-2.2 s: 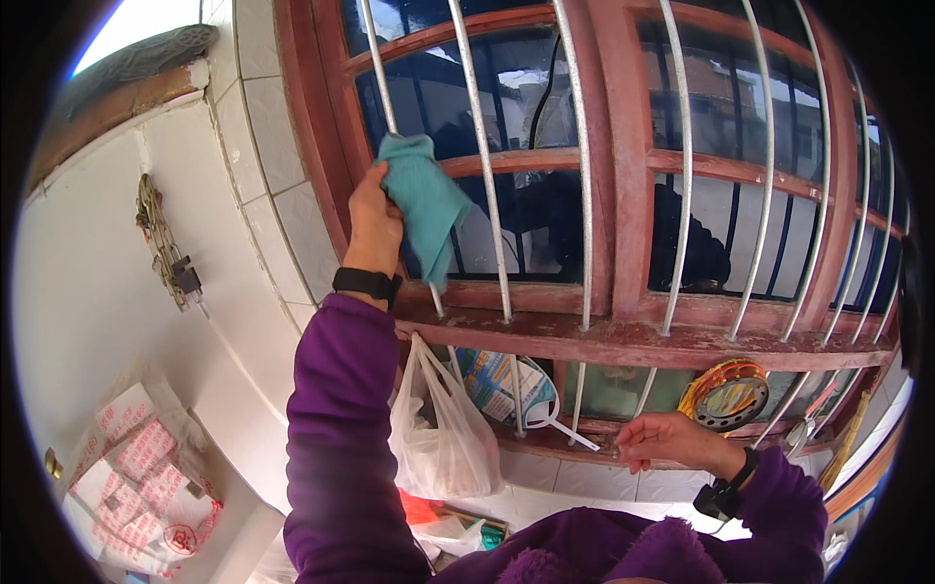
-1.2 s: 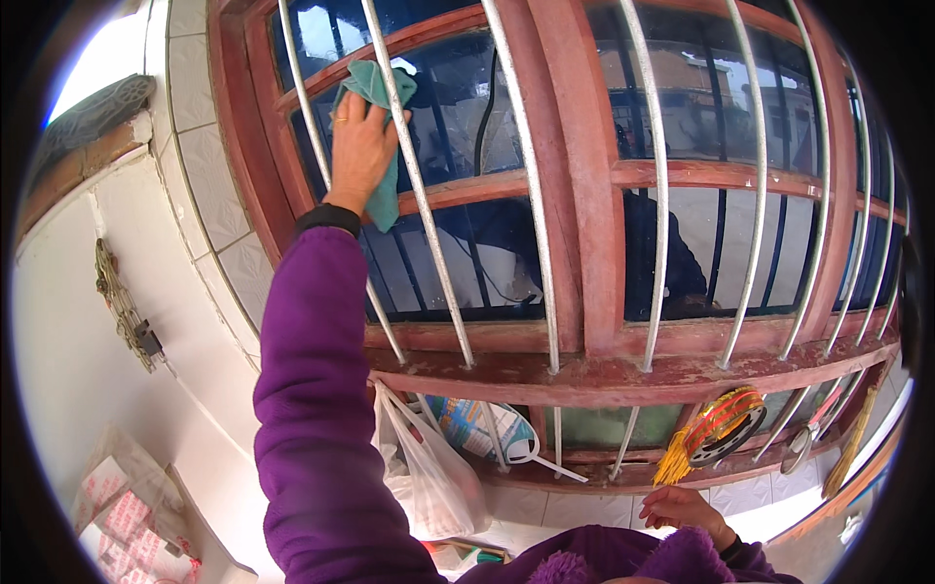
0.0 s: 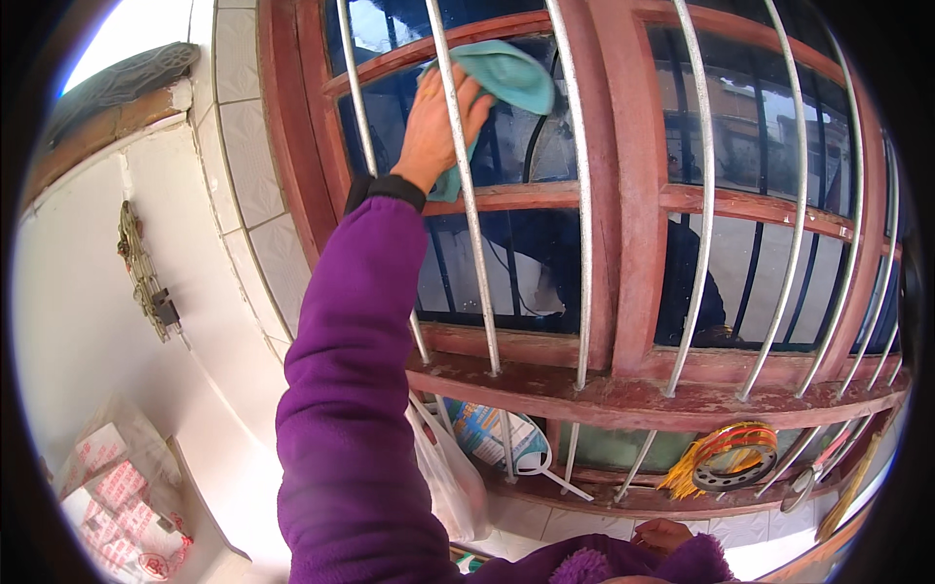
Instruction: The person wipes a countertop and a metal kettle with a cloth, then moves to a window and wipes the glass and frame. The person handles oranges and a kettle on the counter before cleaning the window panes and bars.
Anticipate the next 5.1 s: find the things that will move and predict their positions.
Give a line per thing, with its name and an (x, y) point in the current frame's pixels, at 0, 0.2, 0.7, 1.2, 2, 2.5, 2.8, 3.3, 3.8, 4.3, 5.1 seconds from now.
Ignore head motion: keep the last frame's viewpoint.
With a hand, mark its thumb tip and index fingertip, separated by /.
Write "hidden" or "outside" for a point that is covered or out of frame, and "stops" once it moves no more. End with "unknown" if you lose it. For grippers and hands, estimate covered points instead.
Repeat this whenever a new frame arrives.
teal cleaning cloth: (486, 85) (406, 112) (364, 115) (362, 152) (447, 138) (422, 173) (441, 254) (390, 247) (383, 243) (439, 249) (488, 253)
left hand: (483, 102)/(479, 86) (426, 107)/(416, 100) (377, 94)/(359, 108) (375, 131)/(354, 149) (459, 159)/(455, 135) (416, 192)/(431, 173) (445, 255)/(439, 230) (414, 221)/(398, 227) (406, 219)/(383, 231) (479, 260)/(464, 235) (505, 280)/(507, 247)
right hand: (645, 535)/(639, 530) (641, 535)/(635, 531) (645, 533)/(640, 529) (643, 538)/(637, 535) (647, 557)/(638, 556) (643, 557)/(635, 558) (627, 561)/(619, 560) (638, 558)/(632, 557) (641, 555)/(637, 552) (655, 404)/(643, 385) (523, 234)/(510, 231)

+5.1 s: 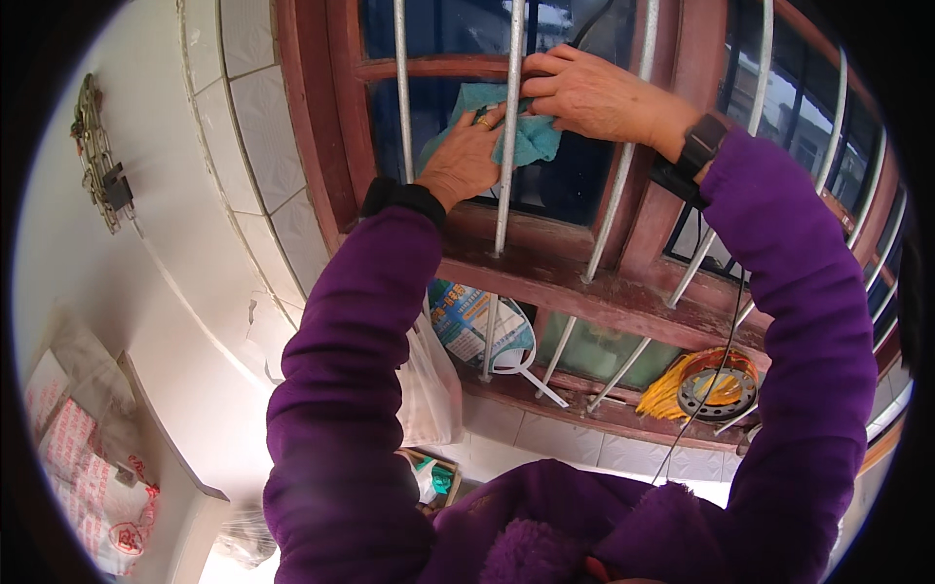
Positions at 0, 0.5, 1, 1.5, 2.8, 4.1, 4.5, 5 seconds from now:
teal cleaning cloth: (504, 128) (531, 146) (522, 187) (541, 137) (505, 134) (517, 186) (490, 189) (486, 192)
left hand: (513, 161)/(520, 129) (483, 186)/(501, 166) (470, 206)/(485, 189) (485, 178)/(520, 150) (467, 196)/(462, 161) (456, 195)/(469, 179) (448, 199)/(452, 190) (451, 193)/(481, 174)
right hand: (552, 114)/(538, 109) (590, 147)/(590, 149) (564, 194)/(554, 187) (595, 147)/(601, 144) (568, 129)/(527, 98) (565, 218)/(562, 218) (526, 203)/(514, 199) (508, 206)/(497, 203)

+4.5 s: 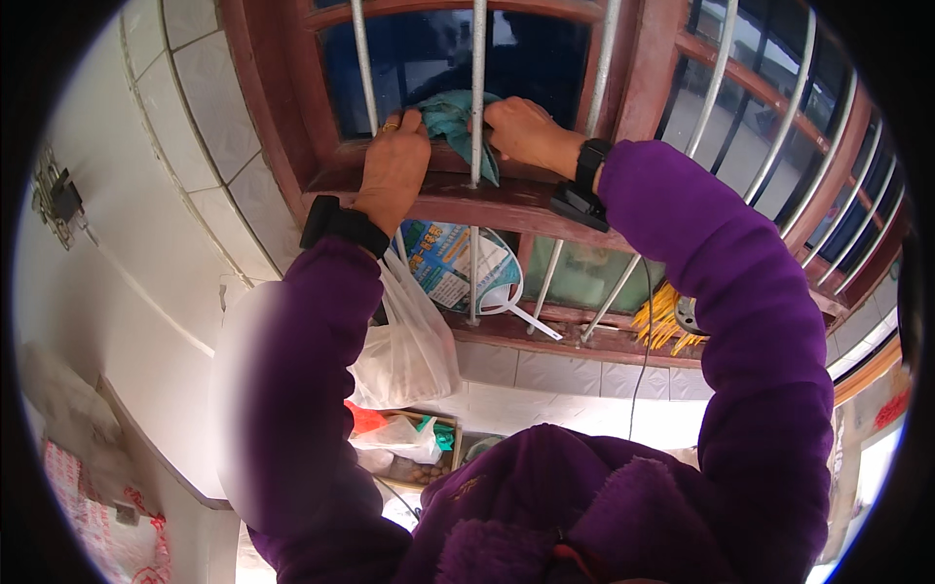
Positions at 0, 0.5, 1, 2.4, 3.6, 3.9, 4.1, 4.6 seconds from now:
teal cleaning cloth: (456, 124) (453, 127) (498, 149) (514, 142) (437, 123) (331, 125) (339, 92) (340, 94)
left hand: (413, 140)/(417, 130) (416, 132)/(446, 109) (437, 149)/(481, 132) (468, 148)/(494, 135) (398, 117)/(387, 114) (290, 99)/(276, 107) (311, 61)/(291, 66) (334, 86)/(331, 57)
right hand: (495, 134)/(481, 133) (476, 140)/(464, 138) (534, 145)/(522, 143) (549, 156)/(547, 155) (517, 143)/(506, 137) (516, 168)/(514, 162) (532, 252)/(534, 248) (613, 367)/(609, 356)

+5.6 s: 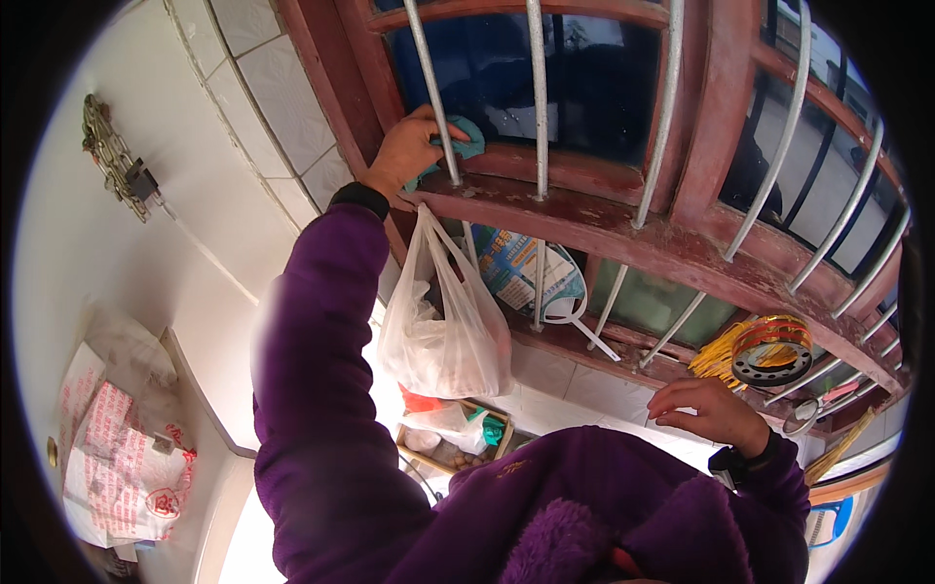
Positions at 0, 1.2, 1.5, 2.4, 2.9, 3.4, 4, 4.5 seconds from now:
teal cleaning cloth: (450, 142) (435, 152) (414, 163) (430, 163) (432, 197) (644, 214) (798, 28) (767, 13)
left hand: (446, 153)/(464, 139) (421, 133)/(433, 118) (400, 146)/(397, 147) (420, 161)/(430, 155) (432, 173)/(440, 173) (663, 114)/(650, 125) unknown
right hand: (661, 424)/(657, 417) (657, 435)/(653, 428) (661, 443)/(656, 437) (642, 460)/(638, 454) (630, 498)/(626, 493) (702, 505)/(696, 496) (749, 516)/(742, 511) (746, 515)/(741, 507)

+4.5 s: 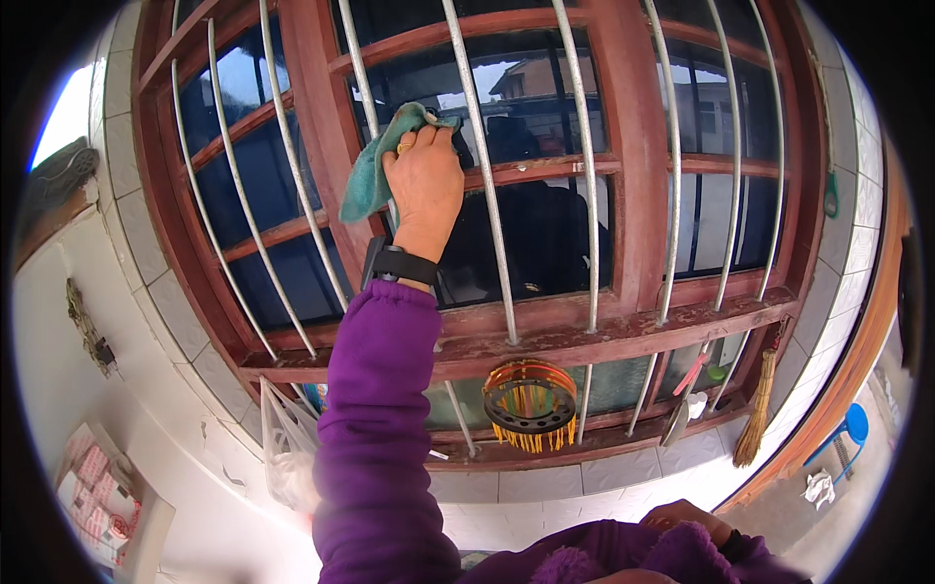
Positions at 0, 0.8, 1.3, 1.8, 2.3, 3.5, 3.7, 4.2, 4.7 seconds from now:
teal cleaning cloth: (383, 158) (390, 119) (403, 113) (396, 135) (394, 151) (438, 185) (429, 200) (481, 96) (483, 90)
left hand: (446, 151)/(446, 131) (418, 86)/(379, 74) (441, 86)/(434, 64) (419, 107)/(406, 81) (404, 122)/(371, 107) (450, 164)/(425, 164) (406, 155)/(392, 174) (505, 89)/(487, 63) (513, 67)/(504, 42)
right hand: (649, 533)/(637, 529) (668, 507)/(656, 502) (663, 505)/(653, 500) (668, 506)/(659, 500) (677, 509)/(669, 506) unknown

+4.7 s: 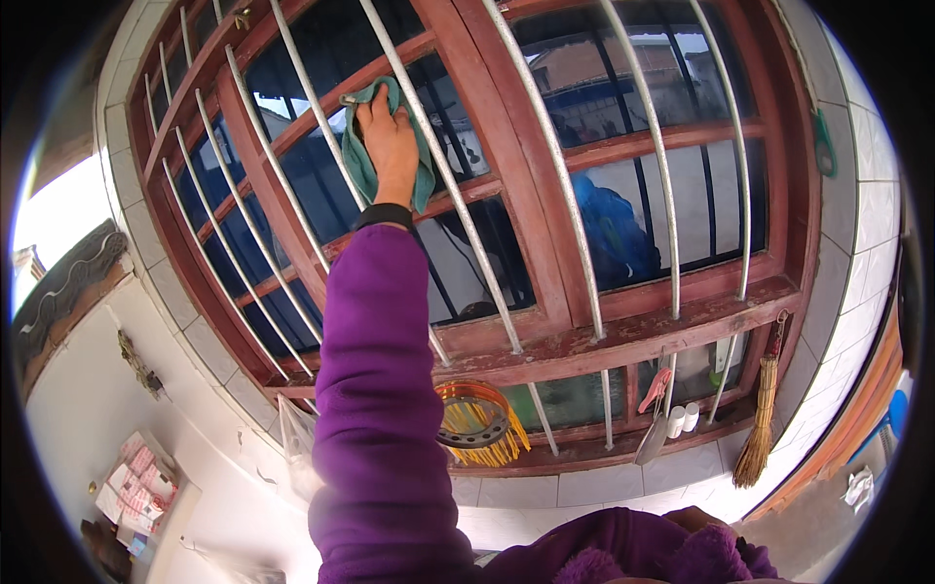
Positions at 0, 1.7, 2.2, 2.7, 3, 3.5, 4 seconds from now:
teal cleaning cloth: (380, 142) (393, 186) (363, 155) (379, 165) (388, 193) (584, 411) (500, 274)
left hand: (401, 109)/(388, 89) (407, 168)/(382, 150) (368, 117)/(336, 117) (409, 136)/(405, 109) (391, 155)/(380, 146) (586, 397)/(588, 374) (492, 452)/(496, 438)

